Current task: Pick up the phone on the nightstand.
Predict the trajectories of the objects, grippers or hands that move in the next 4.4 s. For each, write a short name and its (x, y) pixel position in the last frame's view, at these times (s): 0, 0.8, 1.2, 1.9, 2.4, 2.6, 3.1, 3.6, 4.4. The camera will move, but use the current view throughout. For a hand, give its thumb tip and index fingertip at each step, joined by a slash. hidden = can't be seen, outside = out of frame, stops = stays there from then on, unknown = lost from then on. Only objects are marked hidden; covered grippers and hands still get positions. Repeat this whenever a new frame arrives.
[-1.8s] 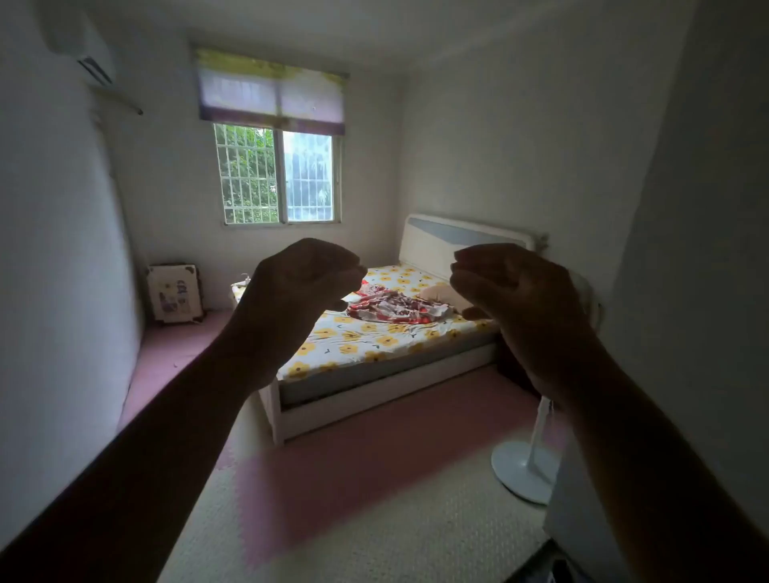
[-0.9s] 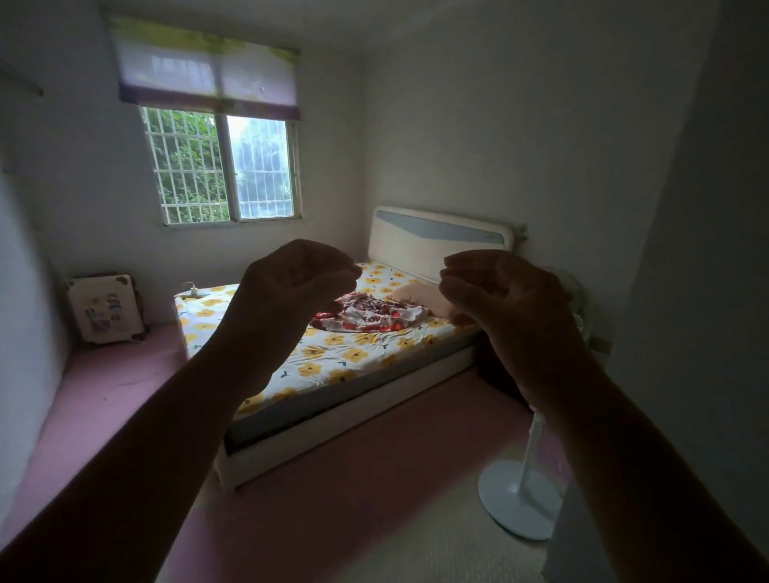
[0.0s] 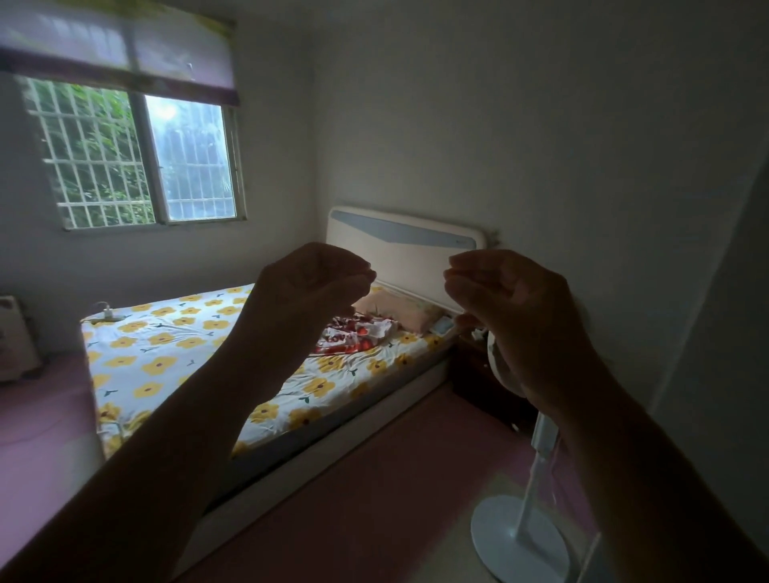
left hand: (363, 282)/(367, 269) (384, 230)/(388, 225) (356, 209)/(360, 206) (399, 213)/(400, 210) (428, 210)/(430, 208) (428, 211)/(431, 209) (423, 202)/(425, 201) (440, 203)/(443, 202) (465, 204)/(467, 203)
right hand: (453, 277)/(453, 254) (431, 232)/(432, 222) (396, 214)/(397, 206) (429, 216)/(431, 211) (454, 212)/(456, 209) (454, 215)/(456, 212) (442, 205)/(444, 203) (455, 205)/(457, 203) (476, 205)/(478, 204)

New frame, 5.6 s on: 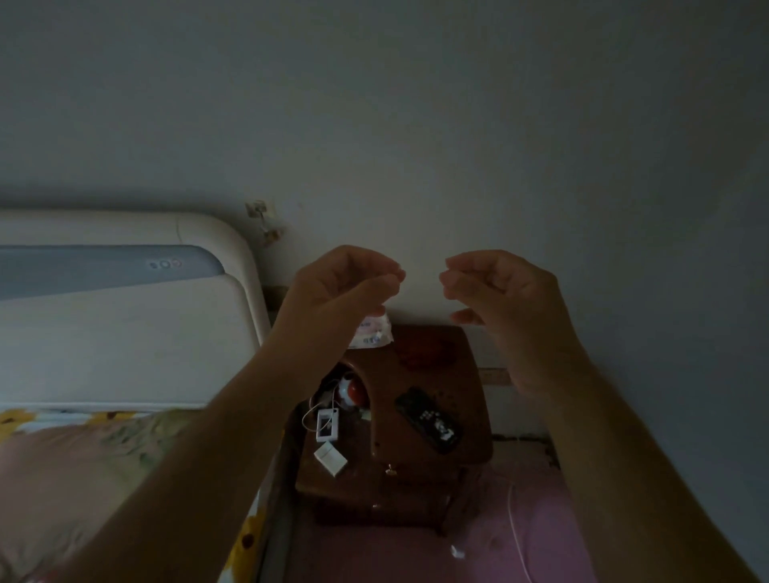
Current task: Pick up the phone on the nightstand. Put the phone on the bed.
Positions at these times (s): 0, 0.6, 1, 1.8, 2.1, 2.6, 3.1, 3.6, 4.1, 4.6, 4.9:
black phone with cartoon case: (428, 420) (428, 420) (428, 420) (428, 420) (428, 420) (424, 417) (423, 418) (428, 413) (424, 377) (407, 344) (392, 335)
left hand: (390, 281)/(395, 273) (396, 314)/(401, 308) (384, 330)/(387, 325) (405, 396)/(406, 393) (410, 406)/(408, 404) (410, 414)/(411, 413) (411, 413)/(413, 410) (409, 403)/(410, 403) (406, 374)/(412, 372) (386, 342)/(392, 339) (370, 335)/(375, 331)
right hand: (451, 275)/(448, 264) (439, 309)/(437, 302) (420, 323)/(420, 318) (438, 390)/(442, 388) (439, 407)/(448, 401) (436, 411)/(441, 407) (437, 415)/(437, 413) (441, 407)/(440, 401) (435, 373)/(433, 367) (417, 342)/(415, 336) (403, 333)/(398, 326)

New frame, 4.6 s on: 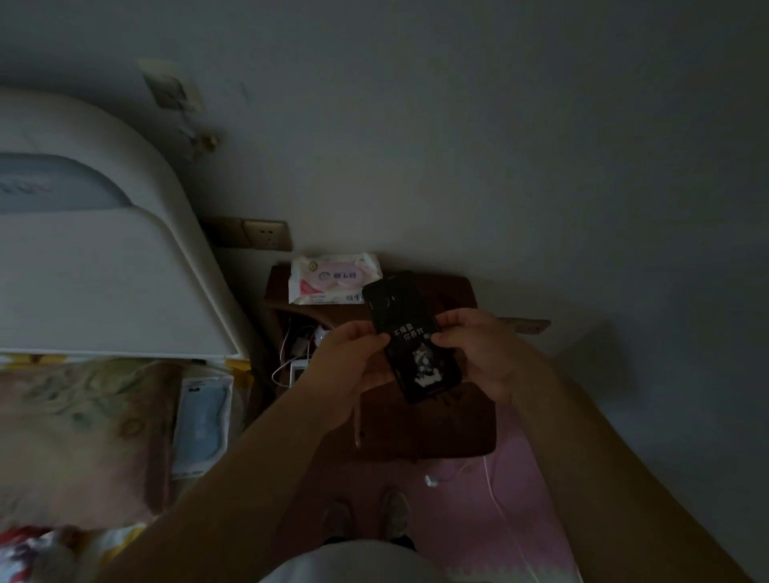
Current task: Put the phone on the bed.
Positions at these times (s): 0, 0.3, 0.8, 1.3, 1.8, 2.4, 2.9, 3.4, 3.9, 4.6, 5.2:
black phone with cartoon case: (411, 335) (390, 327) (330, 325) (286, 332) (192, 393) outside hidden hidden hidden hidden hidden
left hand: (384, 340)/(392, 333) (361, 334)/(369, 326) (297, 331)/(301, 316) (252, 352)/(254, 342) (159, 432)/(162, 419) outside unknown
right hand: (428, 341)/(425, 330) (410, 331)/(403, 321) (353, 323)/(343, 314) (304, 321)/(293, 316) (207, 369)/(200, 370) outside unknown

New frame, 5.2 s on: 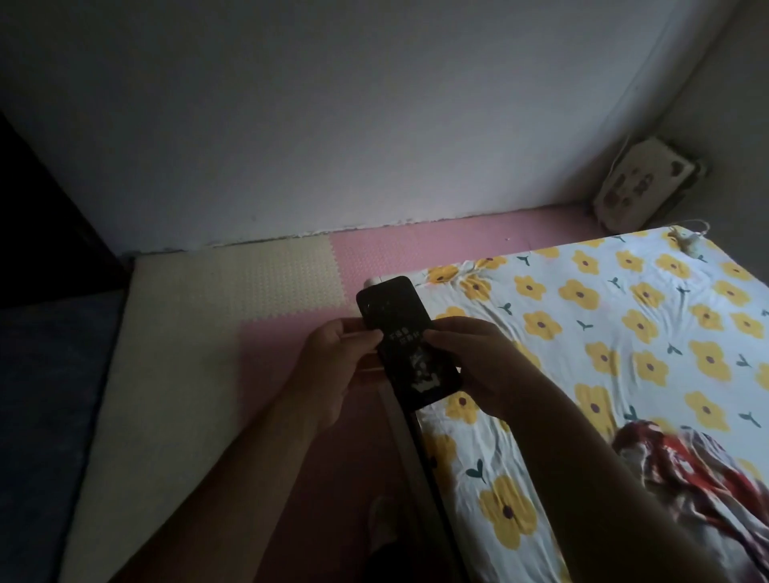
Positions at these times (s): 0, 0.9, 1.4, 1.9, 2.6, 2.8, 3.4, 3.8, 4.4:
black phone with cartoon case: (408, 341) (357, 195) (309, 142) (311, 121) (357, 95) (370, 92) (407, 80) (449, 92) (519, 101)
left hand: (378, 333)/(381, 329) (337, 192)/(339, 192) (290, 139)/(293, 141) (297, 118)/(299, 121) (345, 90)/(347, 94) (359, 87)/(362, 92) (400, 73)/(403, 79) (443, 85)/(447, 91) (513, 95)/(516, 101)
right hand: (428, 339)/(421, 337) (369, 187)/(364, 189) (318, 135)/(316, 138) (321, 115)/(318, 118) (365, 90)/(363, 91) (378, 88)/(376, 90) (413, 77)/(413, 80) (456, 89)/(455, 90) (525, 99)/(524, 99)

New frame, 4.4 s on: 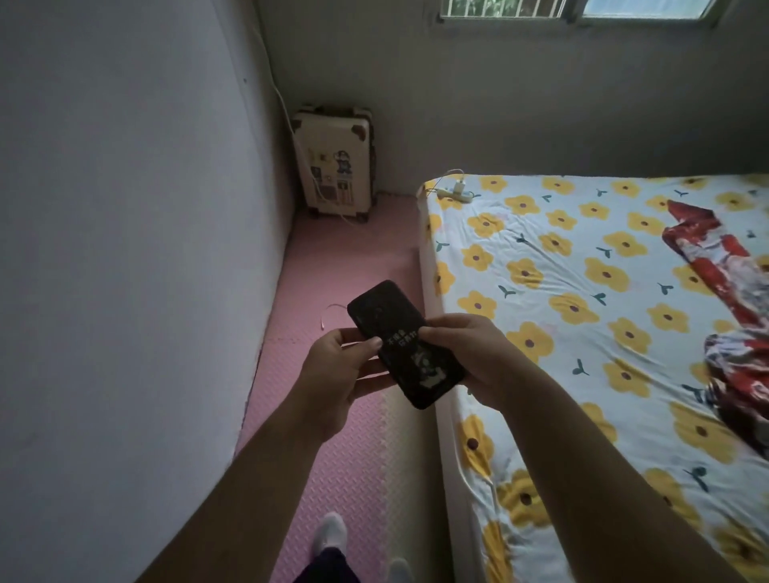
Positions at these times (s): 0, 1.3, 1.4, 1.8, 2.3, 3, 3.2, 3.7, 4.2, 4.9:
black phone with cartoon case: (406, 344) (423, 164) (432, 157) (441, 138) (454, 122) (496, 118) (497, 130) (492, 177) (487, 214) (485, 225)
left hand: (374, 341)/(375, 336) (409, 158)/(410, 160) (418, 149)/(418, 154) (430, 131)/(430, 132) (444, 116)/(445, 119) (486, 109)/(486, 115) (488, 121)/(489, 125) (485, 170)/(487, 173) (479, 210)/(482, 209) (479, 220)/(480, 221)
right hand: (423, 335)/(414, 332) (432, 162)/(430, 159) (441, 153)/(438, 153) (450, 135)/(448, 136) (462, 120)/(459, 124) (504, 116)/(501, 118) (505, 130)/(501, 135) (498, 182)/(496, 177) (491, 220)/(490, 217) (491, 230)/(494, 227)

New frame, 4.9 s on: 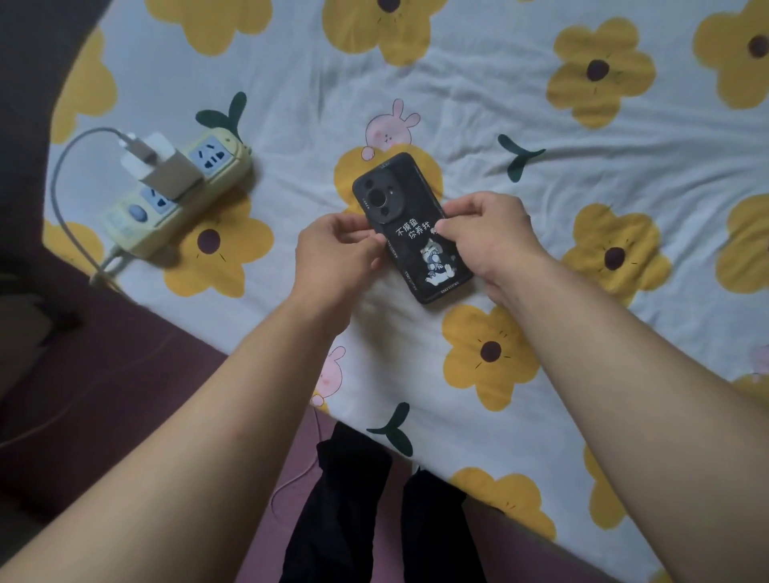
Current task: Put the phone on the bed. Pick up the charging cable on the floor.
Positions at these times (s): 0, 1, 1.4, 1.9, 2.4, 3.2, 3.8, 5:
left hand: (386, 242)/(382, 228) (385, 236)/(380, 238) (387, 235)/(376, 237) (388, 234)/(375, 234) (377, 255)/(364, 248) (291, 393)/(276, 378) (203, 501)/(188, 495) outside
right hand: (438, 222)/(441, 207) (439, 214)/(436, 208) (437, 222)/(446, 222) (438, 226)/(449, 229) (446, 242)/(461, 225) (343, 365)/(348, 343) (232, 471)/(229, 453) outside

